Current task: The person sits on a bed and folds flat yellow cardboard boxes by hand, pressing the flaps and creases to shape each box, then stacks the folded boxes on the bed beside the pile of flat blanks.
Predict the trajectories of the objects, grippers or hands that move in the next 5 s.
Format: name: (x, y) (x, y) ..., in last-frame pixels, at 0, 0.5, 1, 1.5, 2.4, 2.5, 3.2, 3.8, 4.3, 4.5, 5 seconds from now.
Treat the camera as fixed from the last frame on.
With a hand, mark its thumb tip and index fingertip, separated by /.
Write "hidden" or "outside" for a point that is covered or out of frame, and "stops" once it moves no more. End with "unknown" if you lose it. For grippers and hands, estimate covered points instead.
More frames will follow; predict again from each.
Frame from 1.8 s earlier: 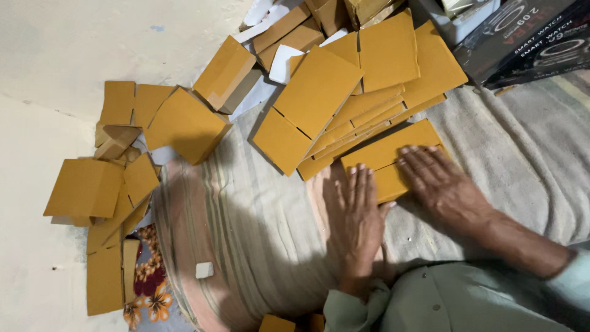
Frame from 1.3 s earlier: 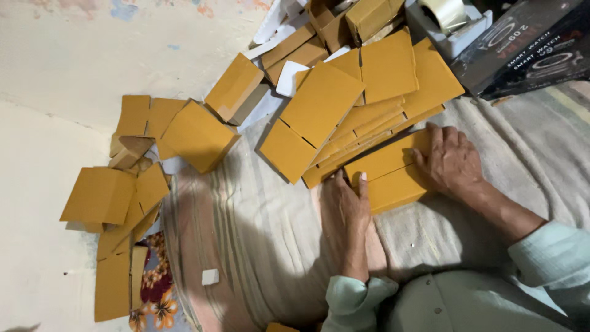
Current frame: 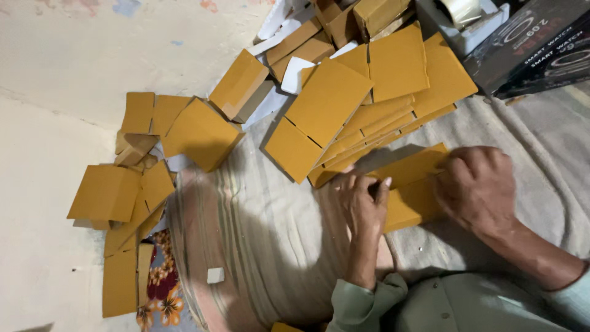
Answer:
left hand: (387, 184)/(371, 181) (367, 182)/(359, 175) (372, 171)/(367, 173) (385, 183)/(366, 169) (391, 202)/(372, 180) (383, 200)/(369, 177) (388, 183)/(365, 168) (400, 176)/(371, 169) (392, 176)/(374, 164) (393, 179)/(373, 167) (383, 175)/(374, 163)
right hand: (432, 180)/(440, 166) (435, 160)/(440, 148) (415, 167)/(419, 160) (422, 176)/(433, 152) (436, 192)/(428, 157) (439, 192)/(428, 158) (422, 172)/(425, 141) (414, 174)/(432, 146) (415, 170)/(429, 145) (413, 178)/(430, 149) (423, 169)/(428, 146)

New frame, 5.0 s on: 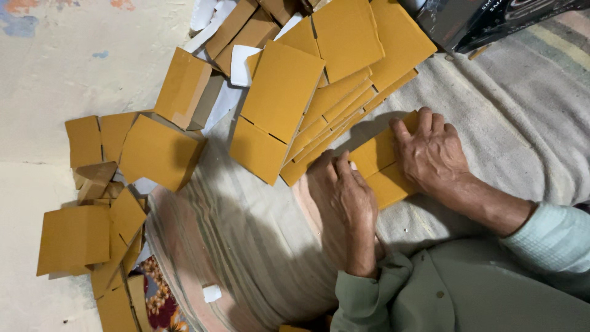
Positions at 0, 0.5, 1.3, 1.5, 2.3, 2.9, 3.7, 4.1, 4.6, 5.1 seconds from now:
yellow cardboard box: (386, 163) (387, 165) (386, 168) (386, 167) (385, 169) (386, 162) (373, 155) (389, 156) (382, 160) (382, 162)
left hand: (356, 161)/(344, 149) (361, 158)/(346, 153) (353, 153)/(344, 159) (355, 150)/(344, 158) (357, 154)/(344, 158) (387, 210)/(355, 170) (330, 155)/(309, 148) (347, 143)/(333, 150) (345, 156)/(331, 153) (352, 154)/(344, 153)
right hand: (395, 145)/(396, 120) (385, 142)/(404, 122) (383, 140)/(406, 122) (386, 137)/(404, 121) (387, 139)/(404, 122) (437, 193)/(394, 147) (395, 121)/(417, 123) (412, 117)/(425, 105) (404, 127)/(403, 101) (380, 138)/(384, 123)

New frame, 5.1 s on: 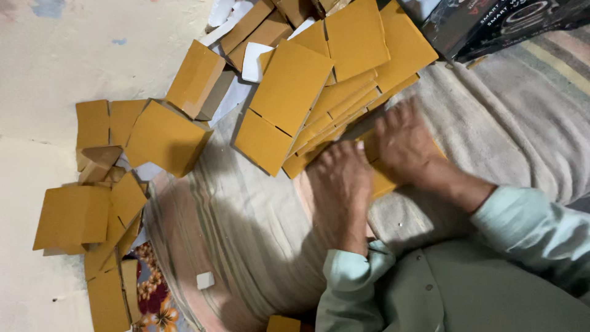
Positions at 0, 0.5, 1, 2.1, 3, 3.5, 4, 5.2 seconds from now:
yellow cardboard box: (381, 160) (383, 163) (386, 154) (379, 156) (375, 156) (375, 155) (377, 154) (354, 136)
left hand: (353, 150)/(345, 150) (353, 138)/(347, 135) (372, 175)/(359, 154) (346, 165)/(321, 150) (346, 156)/(326, 141) (349, 150)/(336, 141) (358, 151)/(336, 140) (319, 183)/(321, 166)
right hand: (381, 137)/(385, 123) (356, 136)/(363, 128) (379, 176)/(377, 143) (396, 134)/(403, 96) (384, 126)/(389, 91) (391, 129)/(392, 101) (383, 137)/(389, 105) (384, 121)/(401, 103)

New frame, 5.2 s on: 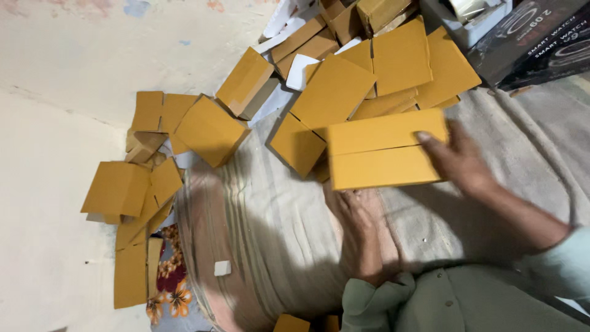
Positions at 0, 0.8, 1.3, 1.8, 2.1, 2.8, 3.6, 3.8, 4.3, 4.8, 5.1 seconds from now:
yellow cardboard box: (321, 113) (320, 108) (394, 134) (402, 162) (399, 155) (399, 159) (396, 162) (399, 165) (421, 164) (415, 161) (414, 169)
left hand: (348, 188)/(351, 173) (291, 155)/(299, 156) (332, 203)/(336, 192) (334, 196)/(333, 175) (332, 182)/(333, 161) (375, 201)/(352, 173) (361, 168)/(349, 152) (358, 170)/(354, 151) (378, 168)/(365, 148) (397, 155)/(379, 131) (388, 152)/(370, 136)
right hand: (420, 137)/(438, 124) (405, 218)/(398, 207) (471, 132)/(472, 113) (464, 160)/(461, 134) (467, 162)/(460, 130) (434, 183)/(426, 146) (413, 142)/(417, 118) (422, 145)/(419, 122) (385, 169)/(387, 132) (400, 151)/(409, 113) (422, 131)/(440, 93)

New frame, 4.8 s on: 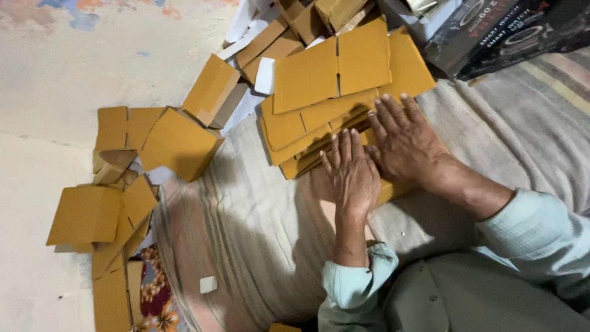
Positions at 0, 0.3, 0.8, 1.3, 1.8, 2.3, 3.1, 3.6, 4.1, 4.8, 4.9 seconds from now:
left hand: (368, 152)/(349, 130) (359, 150)/(341, 136) (350, 139)/(345, 144) (355, 144)/(348, 144) (360, 139)/(353, 144) (358, 145)/(353, 144) (376, 150)/(358, 128) (381, 198)/(344, 172) (384, 195)/(337, 173) (325, 167)/(335, 150) (323, 158)/(334, 142)
right hand: (371, 148)/(376, 110) (390, 127)/(404, 88) (389, 130)/(399, 113) (375, 139)/(385, 126) (371, 144)/(382, 131) (373, 136)/(377, 122) (387, 203)/(371, 134) (418, 188)/(404, 132) (411, 185)/(418, 131) (398, 142)/(400, 107) (397, 143)/(398, 108)

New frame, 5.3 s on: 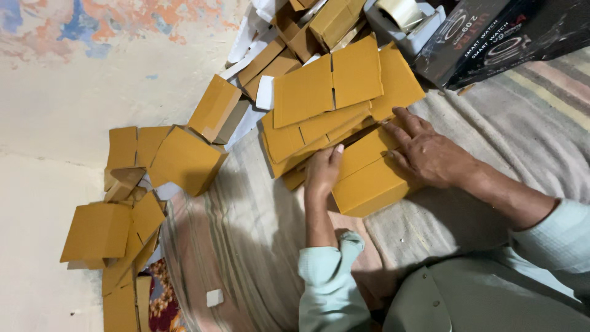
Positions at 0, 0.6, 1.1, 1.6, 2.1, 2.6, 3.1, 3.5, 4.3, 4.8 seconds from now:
yellow cardboard box: (372, 171) (379, 172) (383, 170) (386, 167) (382, 163) (378, 159) (379, 158) (377, 158) (374, 170) (375, 169)
left hand: (344, 145)/(343, 151) (353, 165)/(343, 152) (354, 164)/(346, 150) (361, 158)/(350, 141) (399, 182)/(370, 142) (398, 197)/(361, 147) (384, 198)/(353, 158) (385, 195)/(347, 163) (348, 156)/(331, 141) (341, 163)/(324, 148)
right hand: (392, 153)/(390, 120) (376, 159)/(371, 132) (380, 139)/(391, 125) (376, 133)/(387, 118) (407, 198)/(416, 133) (392, 172)/(387, 143) (380, 198)/(369, 158) (387, 185)/(392, 135) (367, 141)/(371, 115) (376, 136)/(379, 106)

